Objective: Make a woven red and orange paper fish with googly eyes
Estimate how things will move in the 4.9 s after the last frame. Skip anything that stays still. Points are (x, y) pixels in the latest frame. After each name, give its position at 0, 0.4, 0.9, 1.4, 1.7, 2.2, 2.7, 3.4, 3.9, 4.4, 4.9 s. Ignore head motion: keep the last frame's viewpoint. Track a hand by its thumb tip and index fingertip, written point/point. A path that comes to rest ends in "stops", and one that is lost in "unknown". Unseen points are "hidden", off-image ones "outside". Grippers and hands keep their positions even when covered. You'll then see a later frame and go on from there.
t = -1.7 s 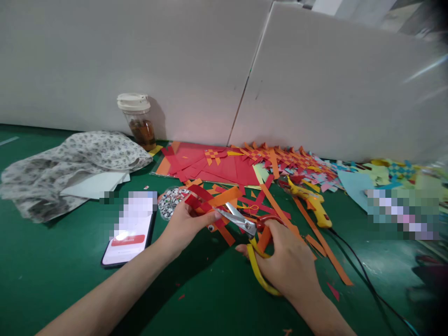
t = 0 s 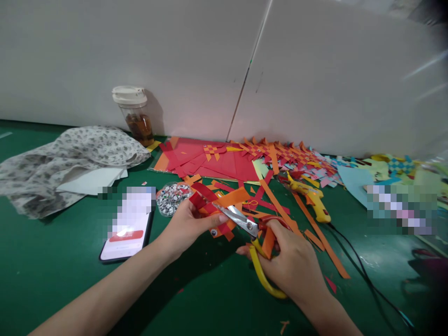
woven red and orange paper fish: (216, 210) (214, 210) (214, 210) (214, 209) (213, 205) (208, 200) (209, 199) (209, 219) (217, 225) (221, 233) (217, 230)
scissors with yellow and red handles: (254, 237) (254, 238) (255, 237) (255, 236) (255, 232) (274, 224) (273, 222) (264, 223) (248, 230) stops
left hand: (229, 216)/(225, 206) (228, 217)/(226, 203) (229, 216)/(225, 205) (228, 216)/(224, 204) (224, 210)/(219, 203) (215, 201)/(211, 195) (214, 200)/(208, 199) (211, 206)/(211, 201) (223, 207)/(218, 207) (229, 213)/(222, 216) (228, 213)/(224, 214)
right hand: (243, 245)/(261, 233) (244, 243)/(261, 232) (246, 242)/(262, 233) (249, 240)/(262, 230) (251, 236)/(266, 231) (258, 221)/(271, 217) (258, 223)/(269, 222) (255, 223)/(266, 215) (243, 233)/(254, 219) (244, 235)/(252, 222) (241, 237)/(253, 232)

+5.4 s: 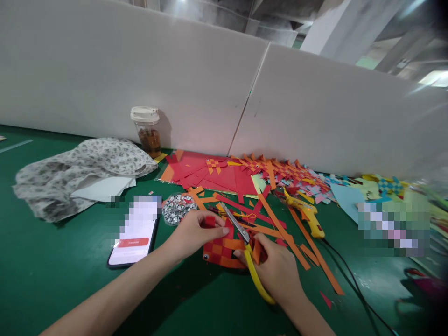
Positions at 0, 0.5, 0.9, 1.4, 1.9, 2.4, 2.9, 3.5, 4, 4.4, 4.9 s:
woven red and orange paper fish: (220, 245) (219, 231) (217, 233) (218, 237) (225, 232) (229, 236) (228, 238) (232, 230) (233, 241) (224, 244) (222, 240)
scissors with yellow and red handles: (249, 245) (256, 241) (248, 241) (253, 239) (244, 245) (245, 245) (246, 247) (277, 232) (272, 236) (264, 235) (246, 246)
left hand: (230, 231)/(226, 231) (223, 218)/(220, 215) (223, 219)/(219, 218) (211, 231)/(216, 218) (219, 220)/(216, 216) (226, 222)/(217, 216) (228, 223)/(216, 221) (225, 219)/(216, 217) (235, 236)/(222, 214) (231, 230)/(225, 225) (228, 224)/(225, 224)
right hand: (240, 247)/(252, 248) (245, 242)/(257, 240) (244, 245)/(254, 234) (248, 241)/(256, 232) (241, 248)/(250, 238) (239, 248)/(248, 238) (236, 248)/(250, 248) (252, 236)/(263, 230) (249, 243)/(261, 234) (246, 241)/(255, 236) (241, 255)/(249, 240)

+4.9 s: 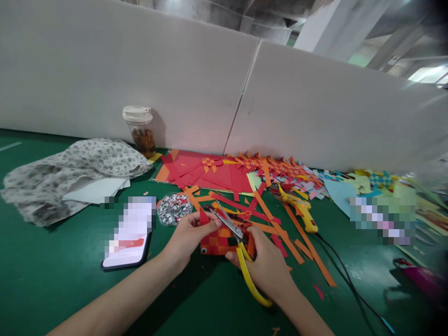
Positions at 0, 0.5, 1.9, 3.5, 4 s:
woven red and orange paper fish: (217, 238) (216, 240) (214, 238) (236, 242) (223, 228)
scissors with yellow and red handles: (242, 243) (242, 243) (242, 242) (277, 231) (268, 235)
left hand: (222, 221)/(219, 222) (225, 222)/(220, 222) (222, 218)/(220, 220) (233, 244)/(240, 228) (216, 217)/(214, 218)
right hand: (237, 251)/(244, 237) (235, 247)/(244, 238) (236, 245)/(245, 236) (245, 242)/(252, 235) (244, 234)/(252, 236)

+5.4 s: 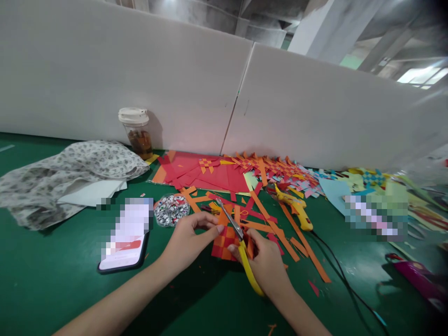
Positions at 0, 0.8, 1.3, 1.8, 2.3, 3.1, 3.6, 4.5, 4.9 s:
woven red and orange paper fish: (225, 240) (223, 222) (225, 226) (223, 225) (211, 239) (211, 239) (212, 241) stops
scissors with yellow and red handles: (243, 242) (250, 234) (249, 235) (251, 236) (240, 245) stops
left hand: (222, 227)/(220, 226) (213, 213)/(209, 213) (216, 219)/(212, 217) (213, 216)/(209, 215) (222, 224)/(218, 227) (222, 223)/(221, 226) (223, 223)/(221, 231) (220, 222)/(215, 230) (222, 224)/(217, 231)
right hand: (231, 247)/(246, 248) (240, 237)/(248, 237) (238, 238)/(246, 236) (239, 239)/(255, 248) (228, 250)/(245, 253) (233, 246)/(243, 241) (233, 247)/(245, 247) (234, 244)/(243, 237) (233, 246)/(242, 241)

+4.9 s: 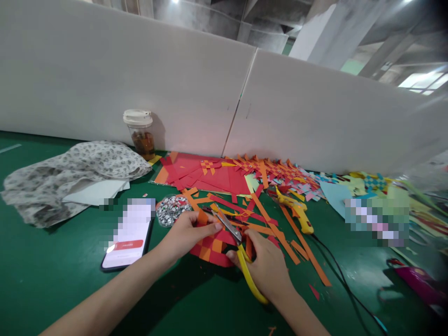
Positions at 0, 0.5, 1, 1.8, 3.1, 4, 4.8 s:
woven red and orange paper fish: (211, 245) (211, 245) (212, 249) (222, 263) (224, 225) (225, 269) (239, 230)
scissors with yellow and red handles: (241, 245) (241, 245) (264, 233) (265, 232) (247, 242) (258, 243) (283, 238)
left hand: (223, 225)/(218, 232) (224, 225)/(215, 233) (223, 233)/(218, 236) (226, 234)/(230, 243) (216, 217)/(210, 219) (226, 244)/(221, 239) (241, 248)/(240, 244)
right hand: (234, 247)/(243, 243) (231, 249)/(245, 250) (245, 235)/(253, 241) (240, 238)/(252, 234) (232, 244)/(248, 243) (237, 249)/(248, 243) (248, 236)/(259, 234)

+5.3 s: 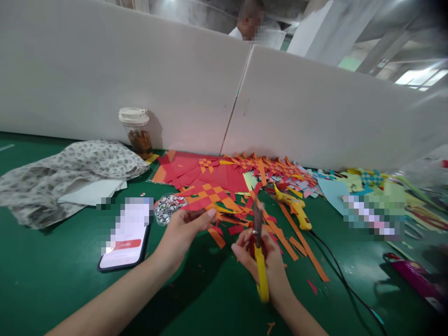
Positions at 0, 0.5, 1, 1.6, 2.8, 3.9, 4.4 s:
woven red and orange paper fish: (211, 198) (209, 186) (213, 191) (213, 192) (213, 191) (211, 192) (213, 198)
scissors with yellow and red handles: (258, 244) (242, 243) (242, 244) (241, 246) (246, 244) stops
left hand: (217, 212)/(217, 212) (217, 212)/(215, 208) (220, 217)/(210, 205) (219, 218)/(207, 205) (219, 218)/(203, 200) (216, 211)/(209, 207) (218, 216)/(215, 214)
right hand: (232, 246)/(244, 244) (227, 249)/(236, 233) (227, 251)/(236, 235) (231, 252)/(239, 235) (229, 249)/(247, 250) (231, 249)/(249, 247) (230, 250)/(246, 244)

